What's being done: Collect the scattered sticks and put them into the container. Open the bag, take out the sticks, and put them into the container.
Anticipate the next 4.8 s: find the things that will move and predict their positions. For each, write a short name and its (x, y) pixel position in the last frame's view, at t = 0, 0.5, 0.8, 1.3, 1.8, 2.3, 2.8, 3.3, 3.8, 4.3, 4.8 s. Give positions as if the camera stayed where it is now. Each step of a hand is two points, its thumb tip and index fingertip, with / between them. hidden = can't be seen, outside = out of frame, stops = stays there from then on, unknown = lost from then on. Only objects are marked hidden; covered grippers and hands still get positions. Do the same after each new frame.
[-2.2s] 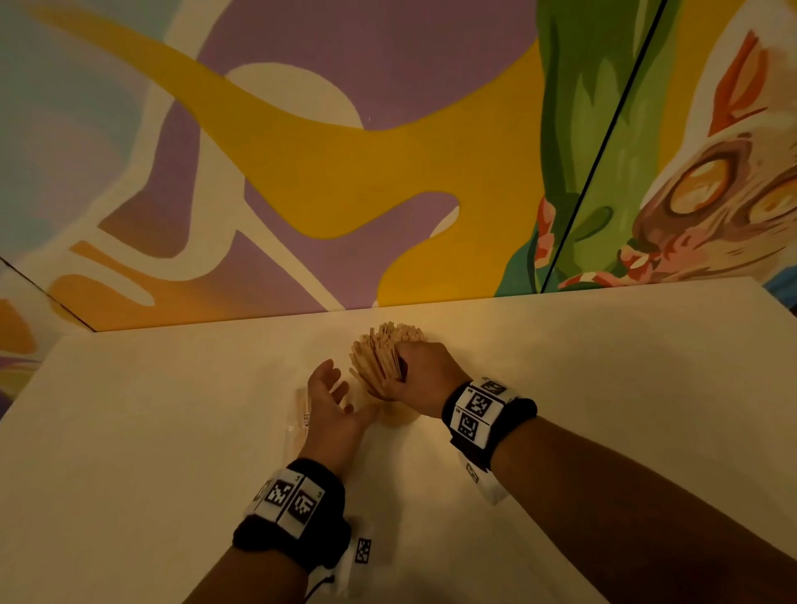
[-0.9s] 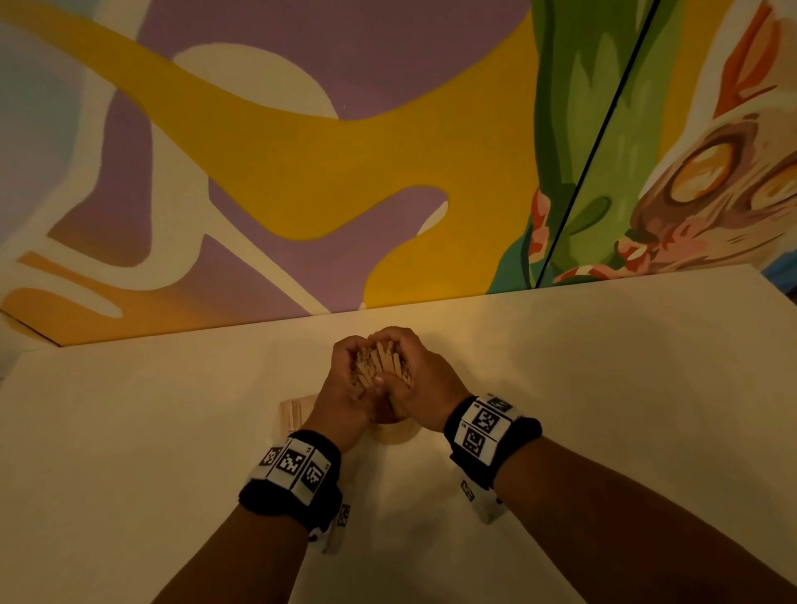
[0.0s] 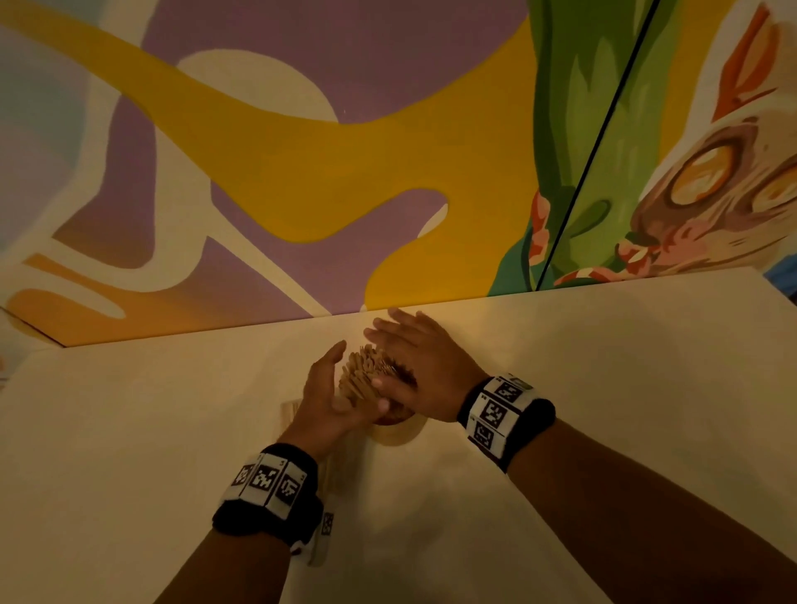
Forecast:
clear plastic bag: (296, 418) (313, 435) (323, 437) (319, 515) (330, 593) outside outside outside outside outside outside
large bundle of wooden sticks: (369, 372) (386, 378) stops
left hand: (391, 404)/(344, 339) (339, 440)/(274, 420) (328, 463)/(292, 438) (328, 507)/(333, 499) (356, 514)/(350, 487) outside/(377, 546) outside/(372, 584) outside outside/(407, 579) outside (306, 509)/(350, 504)
right hand: (377, 376)/(366, 330) (432, 412)/(420, 387) (440, 480)/(417, 462) (365, 557)/(367, 477) (415, 431)/(420, 431) (478, 436)/(484, 441) (550, 447)/(560, 471) (513, 560)/(482, 584) (497, 583)/outside outside (490, 541)/(457, 471)

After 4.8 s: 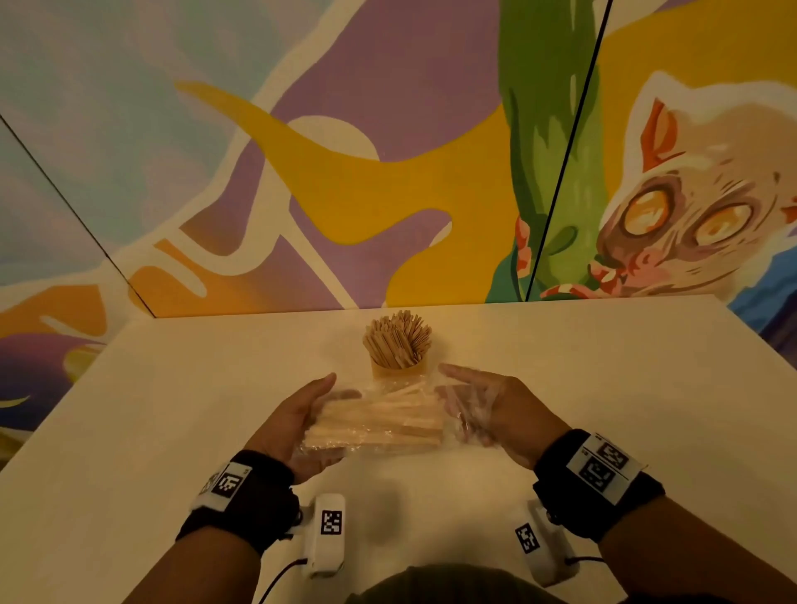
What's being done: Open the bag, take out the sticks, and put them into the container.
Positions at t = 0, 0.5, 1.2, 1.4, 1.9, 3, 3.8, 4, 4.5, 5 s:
clear plastic bag: (392, 418) (403, 381) (389, 393) (390, 393) (391, 383) (388, 393) (384, 395) (387, 393) (328, 367) (306, 354)
small bunch of wooden sticks: hidden hidden hidden hidden hidden hidden hidden (403, 383) (455, 296) (399, 335)
left hand: (340, 375)/(366, 394) (370, 399)/(385, 356) (360, 387)/(365, 375) (360, 395)/(364, 376) (360, 394)/(365, 372) (361, 384)/(371, 383) (360, 391)/(356, 393) (362, 393)/(360, 398) (303, 399)/(293, 401) (266, 410)/(272, 393)
right hand: (457, 416)/(438, 372) (447, 388)/(434, 377) (446, 391)/(430, 373) (447, 385)/(432, 372) (444, 359)/(439, 360) (437, 373)/(422, 362) (427, 370)/(422, 361) (426, 378)/(426, 369) (482, 280)/(481, 276) (401, 315)/(399, 316)

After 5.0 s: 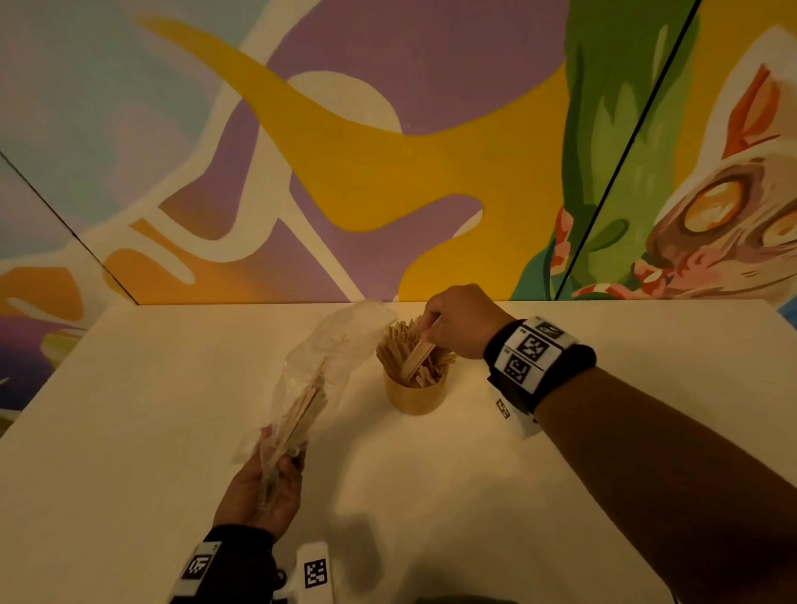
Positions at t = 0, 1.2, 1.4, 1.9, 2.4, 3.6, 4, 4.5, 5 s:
clear plastic bag: (311, 380) (336, 369) (351, 364) (394, 400) (405, 403) (406, 412) stops
left hand: (262, 460)/(269, 425) (284, 433)/(292, 404) (291, 422)/(304, 403) (359, 413)/(341, 408) (383, 433)/(372, 391) (380, 441)/(374, 378) (390, 457)/(375, 385) (376, 411)/(376, 391) (367, 389)/(365, 406)
right hand: (424, 329)/(422, 330) (409, 314)/(399, 300) (478, 277)/(468, 280) (454, 376)/(446, 354) (455, 411)/(443, 376) (460, 417)/(452, 390) (459, 415)/(459, 393) (466, 404)/(448, 381) (470, 398)/(451, 391)

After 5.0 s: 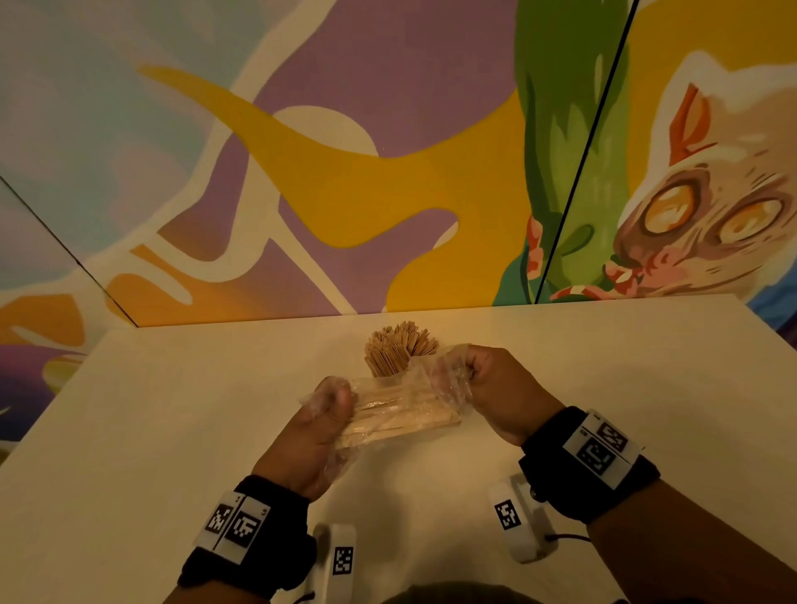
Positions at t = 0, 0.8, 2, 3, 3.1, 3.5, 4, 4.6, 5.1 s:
clear plastic bag: (392, 403) (353, 390) (303, 361) (333, 356) (341, 355) (365, 382) (384, 417) (401, 420) (404, 410)
small bunch of wooden sticks: (405, 399) (445, 326) (412, 353) hidden hidden hidden hidden hidden hidden
small bunch of wooden sticks: hidden (330, 420) (288, 404) (313, 396) (320, 393) (351, 406) (375, 423) (386, 423) (392, 412)
left hand: (350, 383)/(349, 400) (316, 427)/(320, 414) (267, 438)/(274, 407) (295, 414)/(299, 395) (302, 396)/(299, 394) (310, 387)/(312, 395) (356, 441)/(345, 403) (376, 443)/(356, 409) (391, 440)/(371, 408)
right hand: (447, 390)/(426, 381) (463, 312)/(461, 309) (421, 326)/(416, 330) (382, 376)/(377, 345) (394, 336)/(389, 325) (459, 325)/(440, 336) (457, 400)/(438, 402) (440, 428)/(432, 423) (442, 406)/(432, 392)

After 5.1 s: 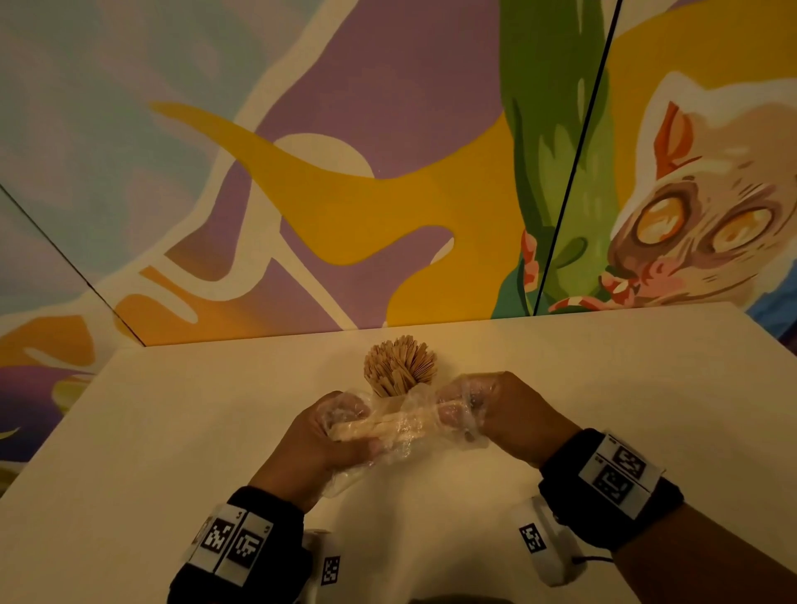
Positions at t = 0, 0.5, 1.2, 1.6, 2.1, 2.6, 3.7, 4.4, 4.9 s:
clear plastic bag: (401, 423) (401, 422) (394, 450) (423, 455) stops
small bunch of wooden sticks: (389, 425) (401, 422) (495, 384) (452, 401) (395, 447) (425, 397) (421, 373) hidden hidden
left hand: (388, 452)/(369, 422) (386, 416)/(377, 419) (357, 478)/(340, 454) (373, 409)/(345, 374) (427, 432)/(420, 448) (445, 431)/(419, 412) (408, 368)/(397, 344) (399, 424)/(380, 350) (414, 405)/(400, 336)
right hand: (437, 418)/(426, 405) (437, 425)/(426, 405) (531, 372)/(527, 366) (481, 381)/(478, 376) (407, 397)/(397, 376) (429, 383)/(431, 383) (424, 351)/(422, 355) (416, 405)/(439, 326) (404, 406)/(412, 343)

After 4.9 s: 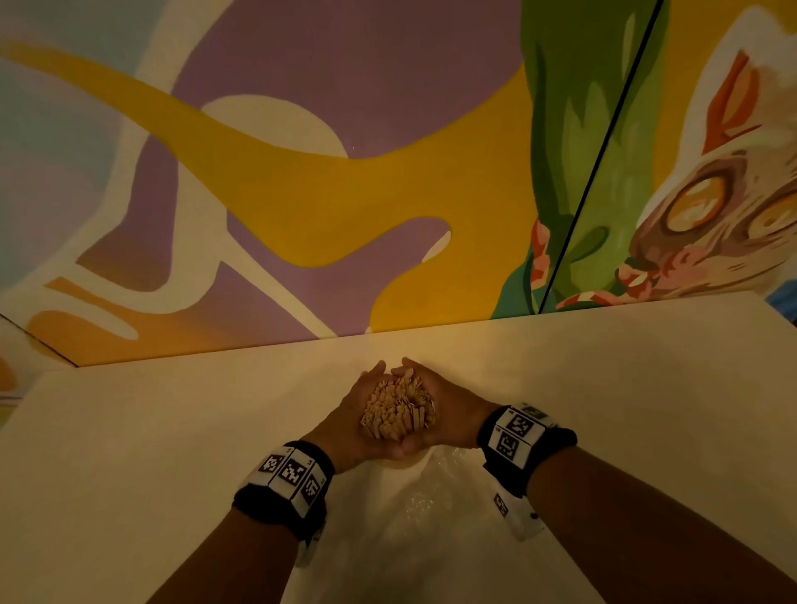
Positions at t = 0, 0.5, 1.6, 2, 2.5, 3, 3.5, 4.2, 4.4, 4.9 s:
clear plastic bag: (417, 504) (417, 504) (417, 504) (417, 504) (437, 498) (421, 461) (440, 492) (443, 536) (439, 531) (445, 560)
large bundle of wooden sticks: (397, 406) (392, 397) (377, 396) (392, 402) (392, 402) (392, 402) (392, 402) hidden hidden hidden
left hand: (410, 454)/(389, 360) (411, 430)/(377, 357) (421, 441)/(385, 373) (391, 441)/(334, 417) (362, 556)/(346, 525) (276, 449)/(298, 473) (254, 480)/(278, 493) (418, 536)/(416, 549) (426, 538)/(405, 557) (386, 534)/(335, 526)
right hand: (397, 452)/(403, 363) (384, 402)/(390, 352) (378, 400)/(369, 350) (436, 458)/(457, 443) (482, 421)/(496, 448) (557, 408)/(542, 414) (597, 407)/(566, 394) (598, 492)/(682, 380) (477, 577)/(472, 507) (475, 573)/(481, 505)

